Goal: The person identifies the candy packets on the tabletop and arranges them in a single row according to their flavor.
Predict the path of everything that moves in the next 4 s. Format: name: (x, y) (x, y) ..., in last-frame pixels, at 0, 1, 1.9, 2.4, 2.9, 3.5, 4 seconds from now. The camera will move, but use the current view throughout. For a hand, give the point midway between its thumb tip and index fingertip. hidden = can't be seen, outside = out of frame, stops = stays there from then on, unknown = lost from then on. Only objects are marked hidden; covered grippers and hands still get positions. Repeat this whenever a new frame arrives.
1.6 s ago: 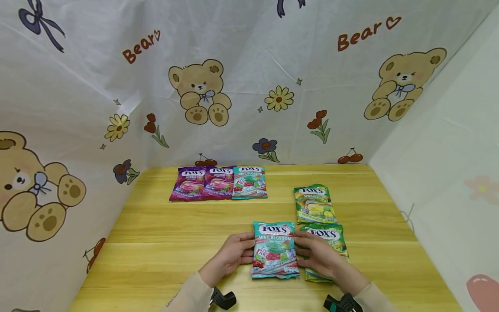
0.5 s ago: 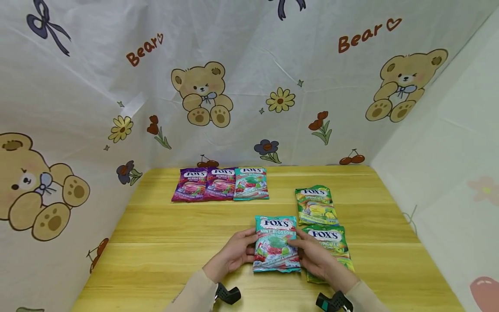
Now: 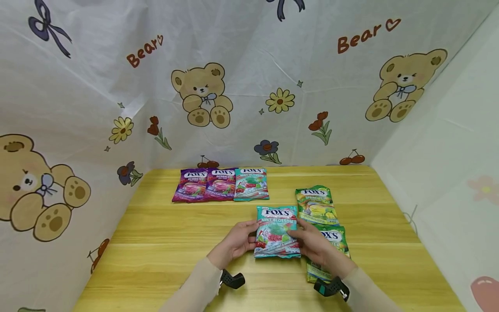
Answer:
teal Fox's mint candy packet: (277, 232) (279, 204) (277, 186) stops
left hand: (264, 223) (266, 198) (264, 182) (266, 179) (267, 179) (263, 181) (263, 187)
right hand: (294, 224) (296, 200) (292, 182) (292, 177) (295, 179) (300, 178) (304, 183)

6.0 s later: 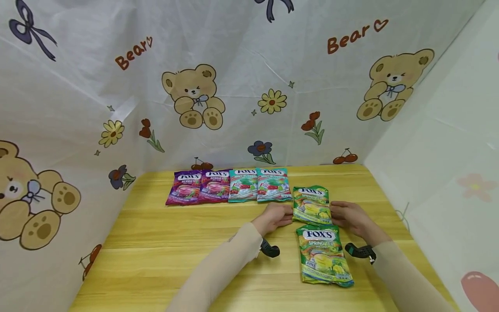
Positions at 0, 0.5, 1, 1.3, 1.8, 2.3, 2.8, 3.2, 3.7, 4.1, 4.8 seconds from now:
green Fox's tea candy packet: (312, 205) (315, 205) (315, 201) (313, 194) (306, 182) (304, 181) (305, 183) stops
left hand: (296, 210) (301, 208) (302, 205) (299, 200) (294, 187) (294, 188) (294, 189) (294, 189) (294, 191) (294, 200) (288, 224)
right hand: (335, 205) (331, 205) (330, 203) (329, 197) (322, 185) (320, 183) (321, 186) (322, 186) (326, 189) (333, 199) (342, 221)

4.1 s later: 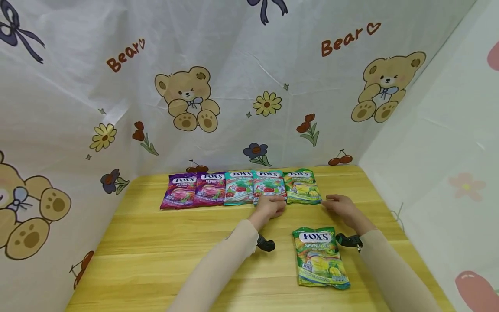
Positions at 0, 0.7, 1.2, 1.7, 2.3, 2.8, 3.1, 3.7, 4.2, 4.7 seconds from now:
green Fox's tea candy packet: (320, 257) (320, 257) (320, 257) (320, 257) (320, 257) (322, 252) (326, 244) (330, 220) (334, 200) (337, 192)
left hand: (290, 202) (285, 226) (291, 246) (300, 256) (304, 256) (308, 247) (312, 239) (314, 219) (320, 202) (321, 195)
right hand: (329, 200) (338, 222) (346, 239) (343, 248) (335, 249) (332, 246) (334, 242) (338, 223) (347, 203) (350, 194)

